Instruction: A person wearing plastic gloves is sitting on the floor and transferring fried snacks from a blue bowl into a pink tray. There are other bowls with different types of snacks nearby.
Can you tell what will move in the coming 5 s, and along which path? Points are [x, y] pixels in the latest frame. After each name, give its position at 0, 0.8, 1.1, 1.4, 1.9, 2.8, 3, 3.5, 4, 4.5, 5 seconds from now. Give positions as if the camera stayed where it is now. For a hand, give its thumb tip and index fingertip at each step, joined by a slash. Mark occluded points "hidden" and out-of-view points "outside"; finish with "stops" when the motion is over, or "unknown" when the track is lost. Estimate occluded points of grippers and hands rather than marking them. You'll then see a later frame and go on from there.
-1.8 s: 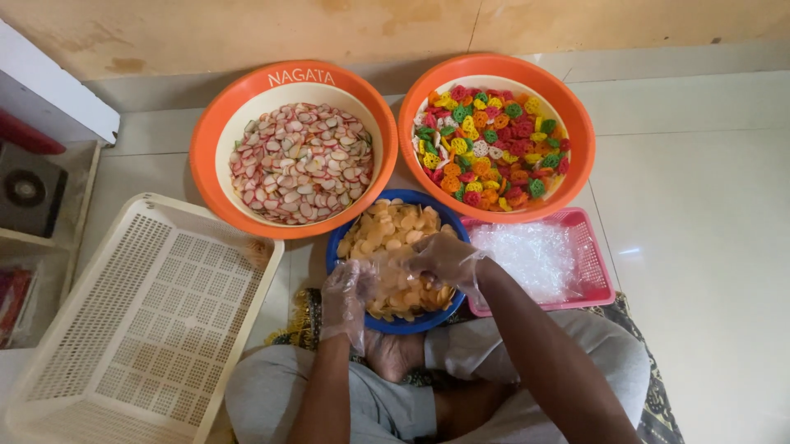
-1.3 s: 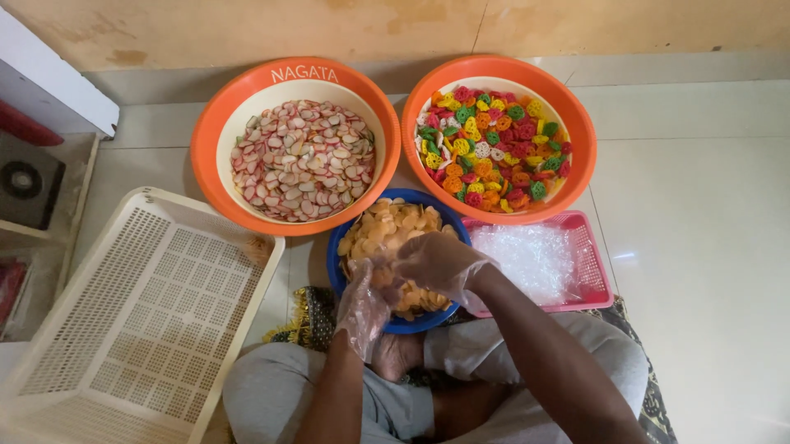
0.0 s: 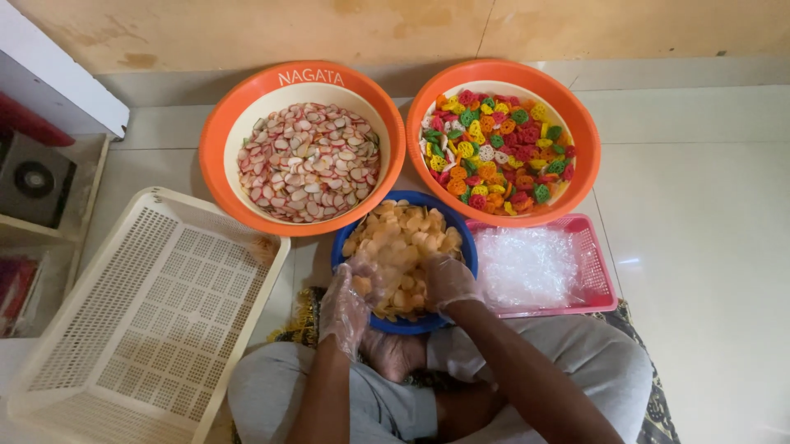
left hand: [344, 258]/[368, 263] [349, 267]/[361, 264] [349, 265]/[362, 264] [352, 262]/[368, 261] [363, 264]/[381, 268] [375, 262]/[372, 251] [345, 259]/[362, 259] [367, 257]/[362, 254] [343, 261]/[357, 258] [336, 256]/[360, 251] [343, 260]/[365, 258]
right hand: [424, 280]/[443, 265] [424, 272]/[434, 271] [438, 252]/[439, 251] [440, 231]/[437, 230] [408, 248]/[404, 254] [427, 218]/[426, 223] [410, 257]/[416, 229] [410, 275]/[402, 270] [411, 287]/[418, 258] [418, 266]/[415, 262] [424, 241]/[423, 229]

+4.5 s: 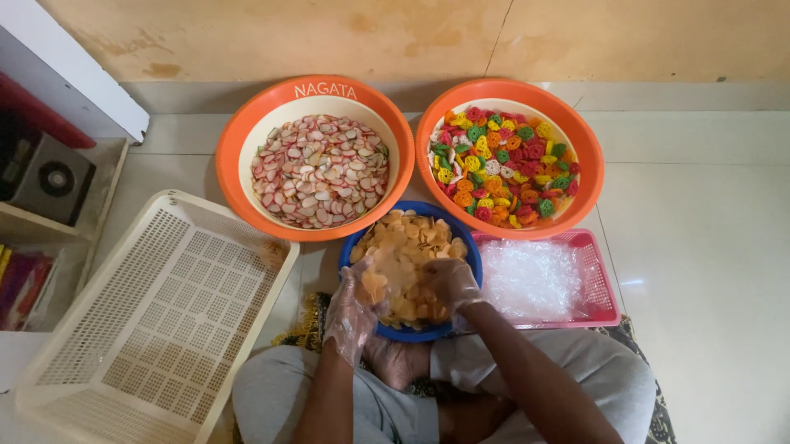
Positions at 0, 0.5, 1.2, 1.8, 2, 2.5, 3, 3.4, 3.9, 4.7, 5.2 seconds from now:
left hand: [343, 264]/[367, 259] [349, 268]/[371, 266] [360, 273]/[384, 270] [356, 268]/[371, 276] [361, 263]/[379, 280] [359, 264]/[383, 268] [352, 261]/[371, 264] [352, 258]/[368, 258] [361, 258]/[377, 266] [354, 259]/[366, 257] [362, 258]/[379, 261]
right hand: [424, 276]/[420, 272] [430, 250]/[430, 239] [417, 269]/[409, 261] [441, 249]/[441, 233] [437, 258]/[445, 234] [428, 266]/[431, 242] [428, 248]/[438, 235] [441, 241]/[445, 239] [418, 257]/[421, 253] [424, 277]/[416, 271] [404, 267]/[408, 263]

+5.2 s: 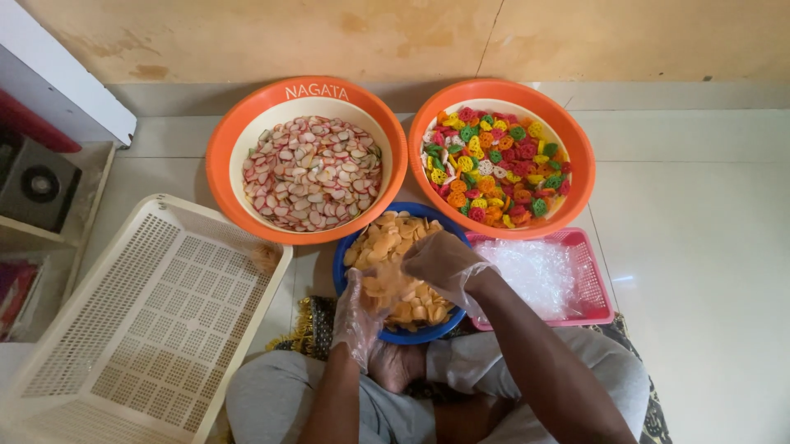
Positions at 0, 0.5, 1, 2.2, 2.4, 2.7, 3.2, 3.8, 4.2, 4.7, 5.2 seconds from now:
left hand: [354, 260]/[372, 262] [346, 262]/[364, 275] [334, 259]/[363, 270] [348, 260]/[368, 263] [352, 259]/[371, 263] [348, 257]/[369, 263] [349, 266]/[363, 275] [346, 265]/[361, 268] [343, 264]/[357, 267] [348, 260]/[361, 260] [361, 253]/[368, 258]
right hand: [397, 268]/[401, 264] [416, 288]/[419, 264] [402, 284]/[404, 280] [403, 277]/[410, 285] [399, 274]/[410, 263] [397, 261]/[403, 254] [419, 298]/[430, 279] [427, 298]/[430, 300] [430, 304]/[434, 285] [425, 258]/[424, 246] [409, 266]/[409, 258]

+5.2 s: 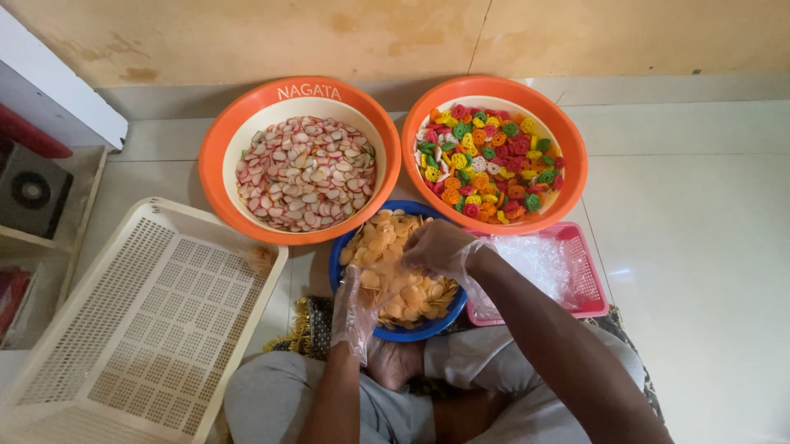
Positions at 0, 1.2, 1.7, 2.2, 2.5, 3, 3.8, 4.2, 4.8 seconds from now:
clear plastic bag with orange crackers: [380, 281] [385, 280] [381, 284] [374, 285] [374, 283] [380, 283] [395, 281] [416, 270] [420, 284]
left hand: [356, 252]/[364, 257] [358, 263]/[375, 265] [363, 276]/[366, 269] [353, 269]/[366, 264] [350, 272]/[357, 264] [357, 269]/[361, 262] [372, 274]/[375, 262] [407, 260]/[398, 253] [404, 260]/[411, 259]
right hand: [405, 264]/[405, 256] [406, 262]/[394, 248] [400, 310]/[394, 283] [412, 287]/[417, 292] [427, 260]/[430, 258] [408, 266]/[412, 264] [417, 267]/[414, 262] [426, 257]/[425, 250] [425, 266]/[423, 263]

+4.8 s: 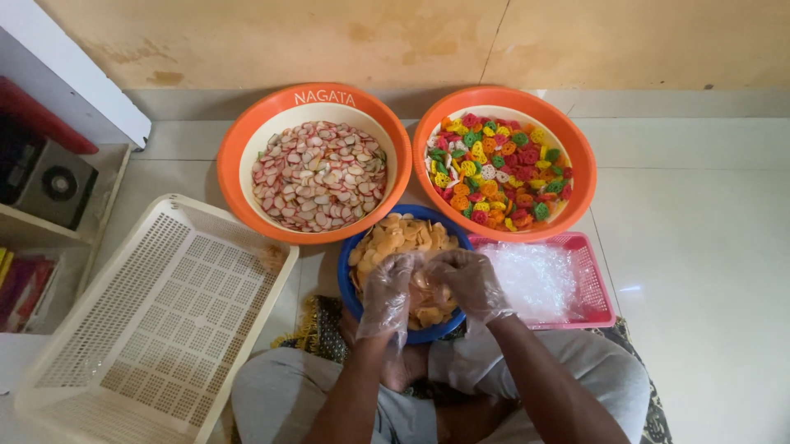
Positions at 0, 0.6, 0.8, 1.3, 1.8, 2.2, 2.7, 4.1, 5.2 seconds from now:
clear plastic bag with orange crackers: [426, 286] [387, 272] [329, 270] [214, 268] [241, 256] [245, 250] [261, 263] [265, 254] [265, 254]
empty clear plastic bag: hidden hidden hidden hidden hidden hidden hidden [509, 263] [431, 276]
left hand: [411, 262]/[417, 261] [382, 266]/[375, 259] [327, 262]/[318, 254] [197, 255]/[193, 247] [231, 235]/[230, 234] [221, 249]/[217, 237] [234, 276]/[217, 262] [392, 271]/[388, 265] [429, 268]/[423, 270]
right hand: [431, 268]/[429, 266] [394, 267]/[393, 262] [329, 266]/[327, 263] [217, 256]/[218, 260] [233, 248]/[237, 246] [255, 245]/[248, 238] [283, 246]/[283, 239] [519, 267]/[520, 268] [442, 283]/[442, 278]

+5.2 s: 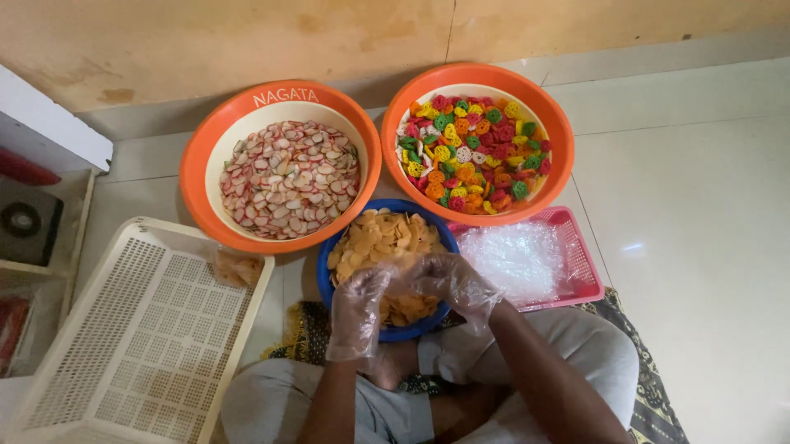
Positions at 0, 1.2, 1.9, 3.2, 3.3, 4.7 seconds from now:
empty clear plastic bag: [400, 276] [407, 291] [404, 290] [404, 288] [405, 288] [388, 281]
left hand: [396, 269]/[391, 271] [407, 297]/[399, 289] [398, 289]/[388, 283] [401, 293]/[393, 279] [402, 297]/[392, 280] [351, 271]/[362, 293]
right hand: [411, 282]/[411, 277] [416, 281]/[412, 272] [416, 289]/[414, 276] [405, 273]/[404, 261] [414, 269]/[409, 269] [412, 263]/[413, 271]

